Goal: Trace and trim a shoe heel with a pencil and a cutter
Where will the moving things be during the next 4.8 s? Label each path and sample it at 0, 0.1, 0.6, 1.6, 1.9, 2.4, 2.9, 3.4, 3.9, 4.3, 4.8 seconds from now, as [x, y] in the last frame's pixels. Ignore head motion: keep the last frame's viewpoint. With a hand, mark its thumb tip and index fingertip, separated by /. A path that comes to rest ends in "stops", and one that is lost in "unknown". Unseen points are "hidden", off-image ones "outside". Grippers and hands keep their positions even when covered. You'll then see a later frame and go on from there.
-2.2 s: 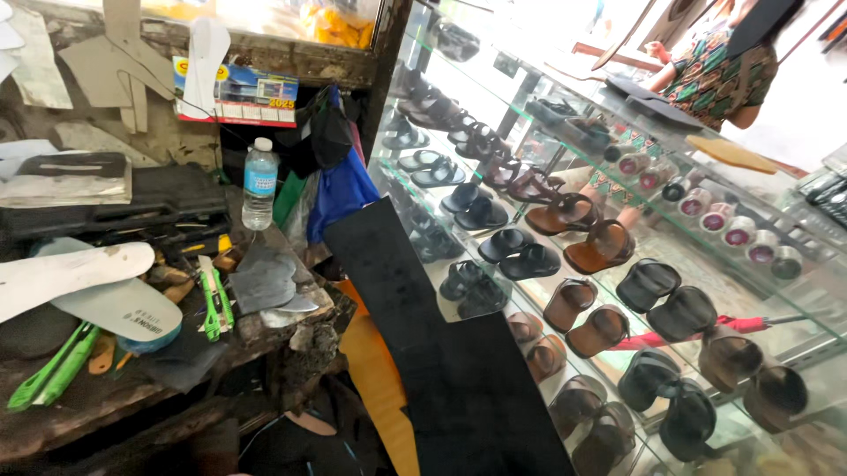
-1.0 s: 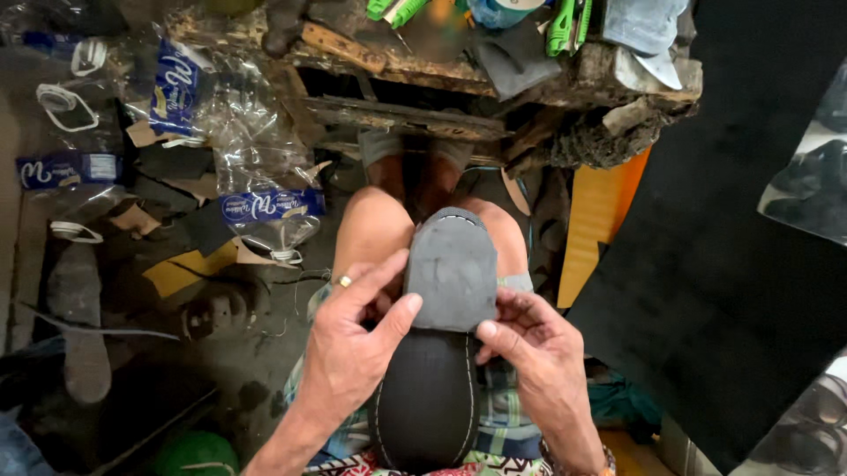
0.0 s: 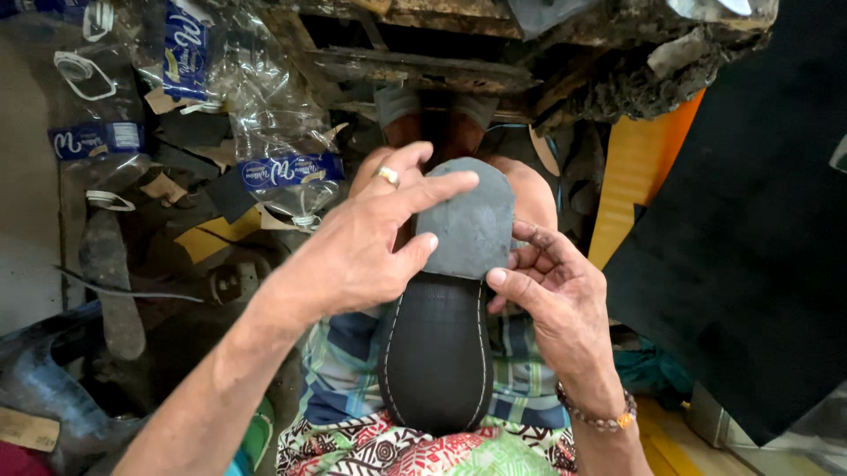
black shoe with white-stitched sole: [439, 317] [438, 318] [438, 316] [437, 305] [437, 298] [445, 303] [456, 309] [460, 314] [447, 322] [444, 315] [446, 284]
grey rubber heel blank: [467, 221] [466, 222] [463, 223] [464, 224] [468, 221] [469, 216] [465, 215] [462, 208] [455, 210] [455, 219] [389, 246]
short orange pencil: outside outside outside outside outside outside outside [509, 46] [539, 152] [565, 243] [510, 77]
left hand: [431, 242]/[474, 176] [430, 240]/[482, 195] [431, 239]/[483, 204] [432, 244]/[483, 199] [431, 243]/[484, 196] [428, 246]/[478, 197] [424, 241]/[476, 199] [429, 232]/[480, 182] [424, 230]/[473, 185] [425, 235]/[473, 194] [369, 278]/[380, 183]
right hand: [491, 275]/[508, 228] [491, 274]/[507, 227] [488, 277]/[507, 229] [488, 270]/[506, 221] [573, 198]/[578, 151] outside outside outside outside [535, 240]/[536, 258] [565, 194]/[576, 247]

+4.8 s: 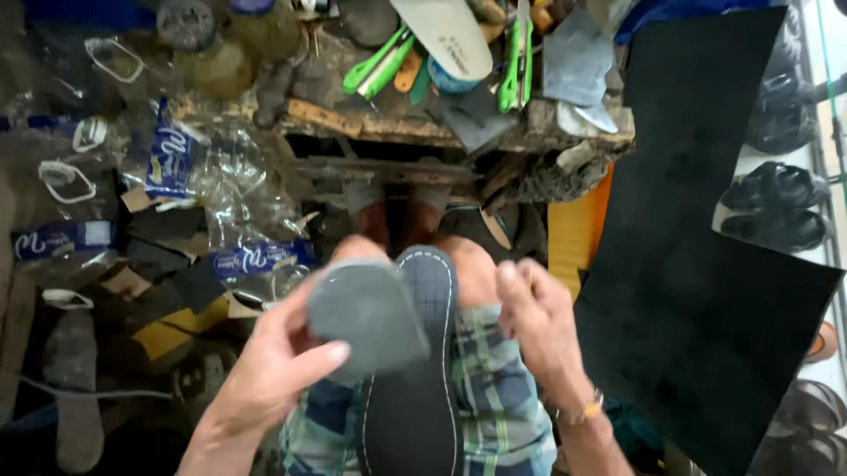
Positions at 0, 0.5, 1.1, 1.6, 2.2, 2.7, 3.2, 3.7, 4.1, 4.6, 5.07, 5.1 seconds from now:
grey rubber heel blank: [364, 320] [315, 319] [321, 313] [325, 304] [323, 304] [318, 306] [320, 301] [310, 299] [327, 342] outside outside outside
grey rubber heel blank: [476, 123] [476, 123] [476, 123] [476, 123] [476, 123] [476, 123] [470, 109] [466, 130] [450, 268] [458, 353] [457, 363] [457, 363]
short orange pencil: [452, 184] [399, 70] [356, 65] [356, 65] [356, 65] [356, 65] [356, 65] [356, 65] [356, 65] hidden hidden hidden
grey insole with printed logo: [447, 33] [447, 33] [447, 33] [447, 33] [447, 33] outside [455, 10] [455, 10] [455, 10] hidden hidden hidden
thin dark rubber strip: hidden hidden hidden hidden hidden hidden hidden [465, 131] [459, 281] [458, 364] [457, 375] [458, 374]
left hand: [348, 348]/[353, 268] [245, 332]/[311, 266] [285, 311]/[326, 272] [287, 303]/[330, 266] [289, 305]/[329, 265] [286, 306]/[328, 267] [293, 300]/[334, 266] [293, 295]/[323, 261] [309, 339]/[330, 308] outside/[399, 415] [427, 384]/[430, 385] [427, 383]/[428, 390]
right hand: [500, 269]/[516, 310] [388, 64]/[390, 82] [462, 28]/[464, 1] [569, 57]/[609, 38] [421, 111]/[468, 26] [472, 55]/outside [452, 152]/[500, 119] [461, 168]/[486, 140] [458, 328]/[482, 282] [459, 416]/[478, 368] [468, 417]/[498, 356] [468, 416]/[497, 355]

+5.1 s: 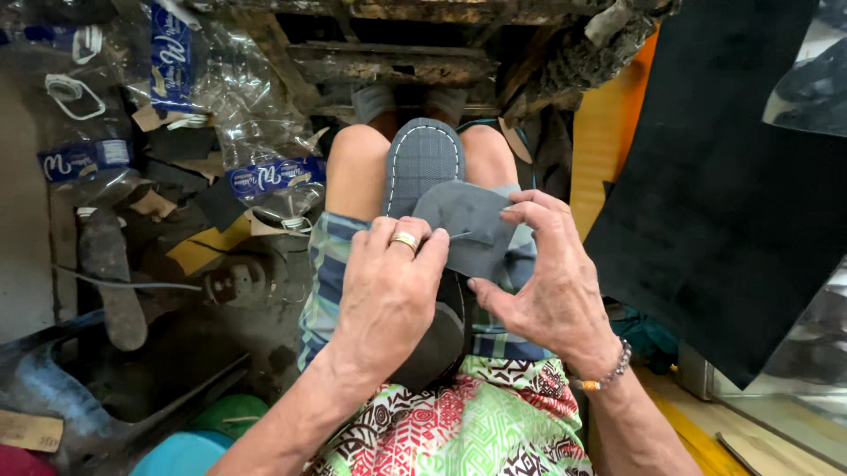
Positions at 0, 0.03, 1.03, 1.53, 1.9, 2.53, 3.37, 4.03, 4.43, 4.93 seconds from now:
grey rubber heel blank: [437, 344] [437, 344] [437, 344] [437, 344] [437, 344] [412, 329] [424, 294] [436, 279] [494, 239] [464, 251]
grey rubber heel blank: [466, 229] [467, 229] [455, 210] [437, 208] [465, 217] [360, 252] [378, 299] [409, 279] [430, 268] [420, 283]
thin dark rubber strip: [466, 238] [467, 238] [515, 246] [545, 251] hidden hidden hidden hidden hidden hidden
left hand: [435, 245]/[438, 247] [435, 245]/[436, 253] [454, 242]/[462, 245] [519, 244]/[530, 248] [373, 240]/[357, 179] [374, 319]/[334, 190] [417, 370]/[396, 229] [436, 351]/[416, 229] [458, 355]/[404, 195] [446, 360]/[430, 201]
right hand: [478, 282]/[509, 217] [478, 282]/[508, 217] [484, 278]/[482, 193] [482, 259]/[470, 199] [474, 283]/[491, 182] [440, 363]/[444, 260] [452, 288]/[451, 246] [456, 377]/[440, 234] [486, 276]/[420, 249] [475, 276]/[427, 260]

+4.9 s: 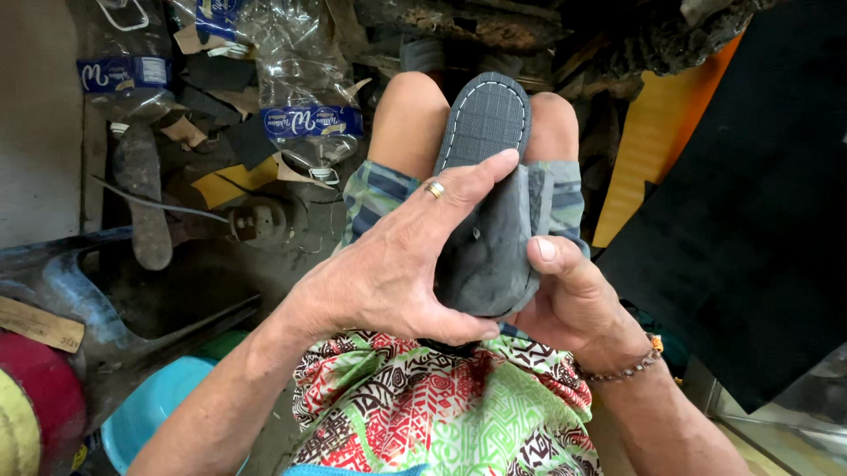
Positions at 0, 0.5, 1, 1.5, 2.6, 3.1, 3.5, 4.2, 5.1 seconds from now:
black shoe with white-stitched sole: [484, 139] [484, 139] [484, 139] [484, 139] [471, 197] [603, 228] [631, 289] [560, 282] hidden
grey rubber heel blank: [540, 218] [558, 240] [505, 260] [498, 271] [364, 240] [384, 262] [405, 258] hidden [406, 235]
grey rubber heel blank: [490, 245] [498, 266] [478, 258] [475, 269] [347, 241] [363, 263] [378, 256] hidden [384, 247]
left hand: [491, 331]/[507, 158] [490, 363]/[524, 186] [505, 374]/[490, 161] [520, 350]/[491, 157] [384, 287]/[343, 147] [390, 305]/[360, 173] [397, 306]/[380, 173] [449, 95]/[444, 101] [424, 275]/[374, 170]
right hand: [533, 249]/[479, 226] [529, 286]/[468, 241] [460, 336]/[487, 207] [463, 301]/[493, 202] [394, 235]/[522, 146] [631, 242]/[596, 193] [653, 282]/[643, 281] [541, 293]/[564, 269] [551, 251]/[550, 244]

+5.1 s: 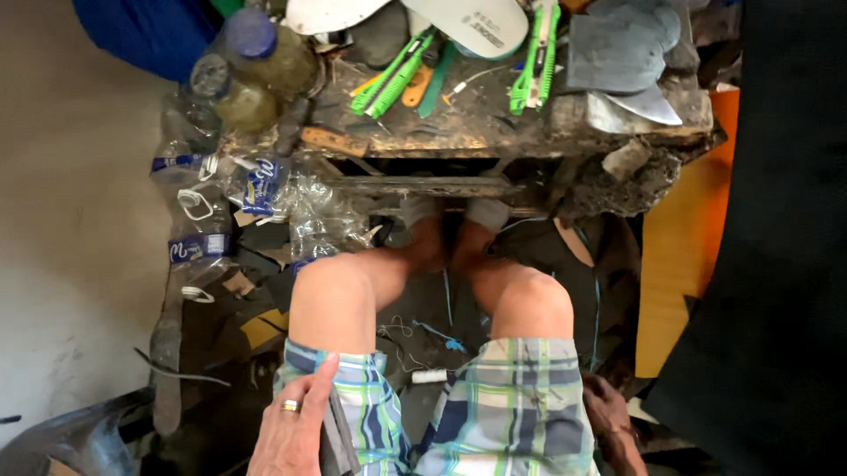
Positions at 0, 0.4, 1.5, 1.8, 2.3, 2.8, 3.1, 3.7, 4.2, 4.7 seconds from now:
grey rubber heel blank: [343, 430] [339, 434] [286, 408] [178, 377] [171, 465] outside [208, 456] [281, 446] [280, 467] [243, 450]
grey rubber heel blank: [330, 439] [325, 443] [270, 412] [142, 380] outside outside [166, 471] [257, 467] outside [210, 465]
worn heel with textured tread: [377, 36] [377, 36] [357, 130] [321, 272] [286, 428] [250, 469] [265, 441] [314, 427] [314, 435] [297, 454]
left hand: [372, 467]/[326, 357] [353, 449]/[321, 365] [312, 431]/[282, 344] [196, 419]/[163, 288] outside/[150, 358] outside/[189, 375] outside/[226, 360] [267, 401]/[299, 371] [268, 428]/[292, 377] outside/[263, 373]
right hand: [583, 389]/[582, 379] [533, 212]/[547, 183] [334, 171]/[362, 105] [304, 334]/[334, 242] outside/[299, 405] outside/[295, 434] outside/[298, 420] [290, 469]/[319, 399] outside/[323, 412] outside/[327, 428]

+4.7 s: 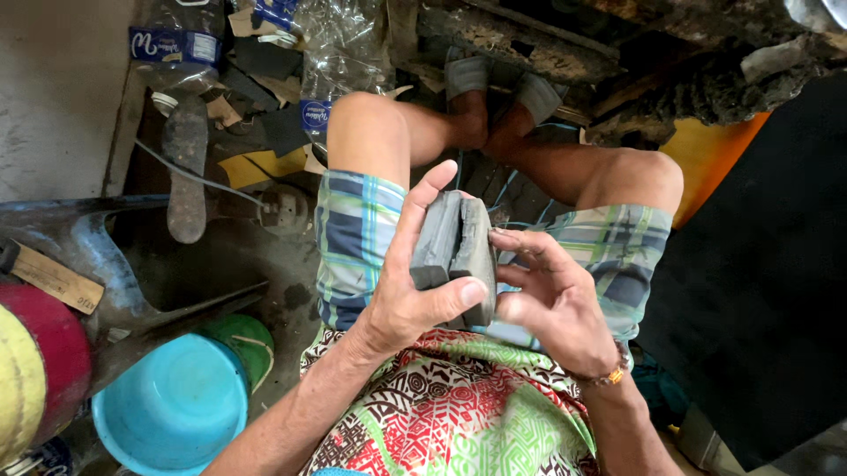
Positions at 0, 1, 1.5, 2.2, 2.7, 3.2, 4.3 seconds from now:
grey rubber heel blank: [446, 238] [413, 268] [415, 273] [399, 267] [394, 248] [403, 242] [396, 178]
grey rubber heel blank: [427, 242] [392, 338] [406, 351] stops
worn heel with textured tread: [475, 258] [446, 297] [455, 268] [436, 251] [436, 237] [446, 241] [404, 230]
left hand: [477, 290]/[451, 169] [407, 319]/[390, 261] [404, 323]/[362, 250] [439, 308]/[398, 205] [434, 298]/[383, 215] [439, 298]/[394, 216] [401, 229]/[407, 200]
right hand: [498, 314]/[498, 242] [464, 306]/[459, 258] [481, 277]/[456, 248] [453, 260]/[448, 232] [466, 269]/[479, 224] [466, 286]/[492, 237] [585, 12]/[593, 10]

